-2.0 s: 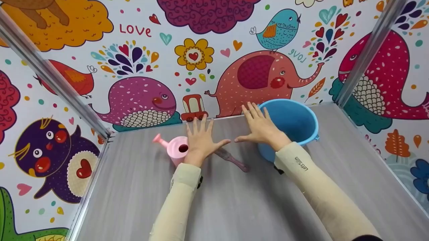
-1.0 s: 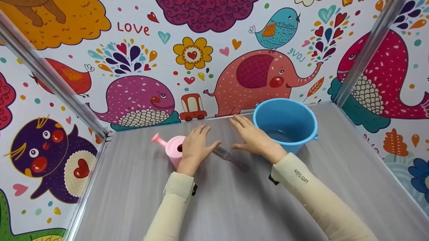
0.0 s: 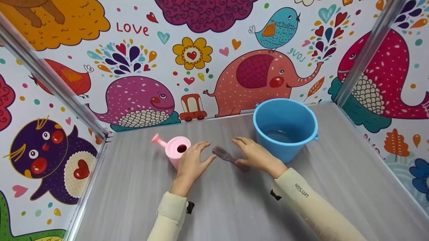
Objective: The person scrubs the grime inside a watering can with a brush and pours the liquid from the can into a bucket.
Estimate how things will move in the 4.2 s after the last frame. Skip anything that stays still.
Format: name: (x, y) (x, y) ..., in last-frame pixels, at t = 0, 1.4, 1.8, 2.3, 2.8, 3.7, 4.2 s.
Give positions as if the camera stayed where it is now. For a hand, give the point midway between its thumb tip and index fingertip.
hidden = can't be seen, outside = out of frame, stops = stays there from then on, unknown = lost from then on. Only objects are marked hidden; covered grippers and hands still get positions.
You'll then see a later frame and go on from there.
pink watering can: (178, 150) (178, 150) (178, 150) (179, 152) (181, 152) (184, 155) (195, 158)
mauve scrub brush: (229, 158) (229, 158) (230, 158) (230, 159) (228, 163) (228, 155) (221, 151)
left hand: (213, 153) (198, 169) (200, 167) (203, 160) (201, 162) (197, 171) (206, 175)
right hand: (234, 155) (242, 169) (244, 172) (243, 170) (244, 170) (245, 152) (237, 148)

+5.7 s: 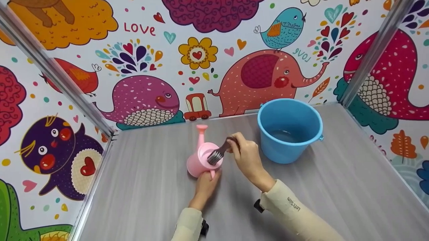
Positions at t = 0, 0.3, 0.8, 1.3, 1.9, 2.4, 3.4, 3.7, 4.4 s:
mauve scrub brush: (222, 150) (223, 152) (222, 153) (218, 152) (217, 161) (216, 160) (220, 159) (220, 159) (215, 163)
right hand: (228, 144) (230, 146) (228, 150) (222, 149) (216, 165) (216, 167) (222, 160) (222, 160) (217, 165)

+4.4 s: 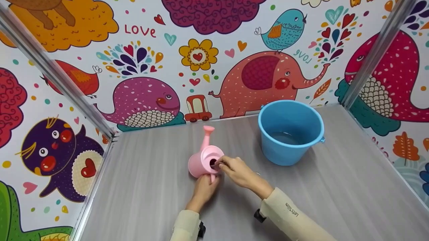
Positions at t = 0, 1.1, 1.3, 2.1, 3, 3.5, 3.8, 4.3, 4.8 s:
right hand: (217, 168) (217, 168) (220, 166) (223, 164) (221, 168) (229, 166) (228, 166) (218, 169) (216, 174)

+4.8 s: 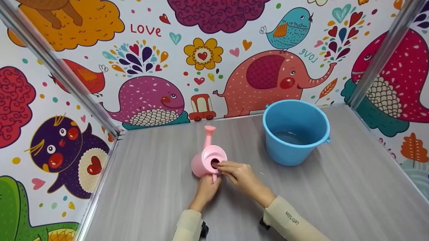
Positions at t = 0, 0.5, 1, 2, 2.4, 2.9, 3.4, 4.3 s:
right hand: (219, 173) (222, 175) (226, 178) (222, 174) (225, 181) (219, 173) (216, 164) (216, 163)

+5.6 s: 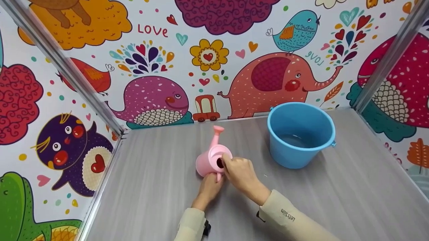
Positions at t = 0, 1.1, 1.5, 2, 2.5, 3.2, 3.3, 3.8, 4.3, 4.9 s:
right hand: (223, 165) (223, 165) (226, 167) (222, 173) (222, 171) (223, 167) (223, 168) (223, 169) stops

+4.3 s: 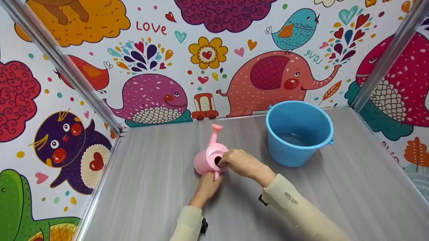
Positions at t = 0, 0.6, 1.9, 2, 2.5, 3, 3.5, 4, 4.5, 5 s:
right hand: (219, 169) (221, 169) (220, 169) (220, 169) (224, 165) (224, 166) (222, 170) (226, 166) (228, 166) (220, 169)

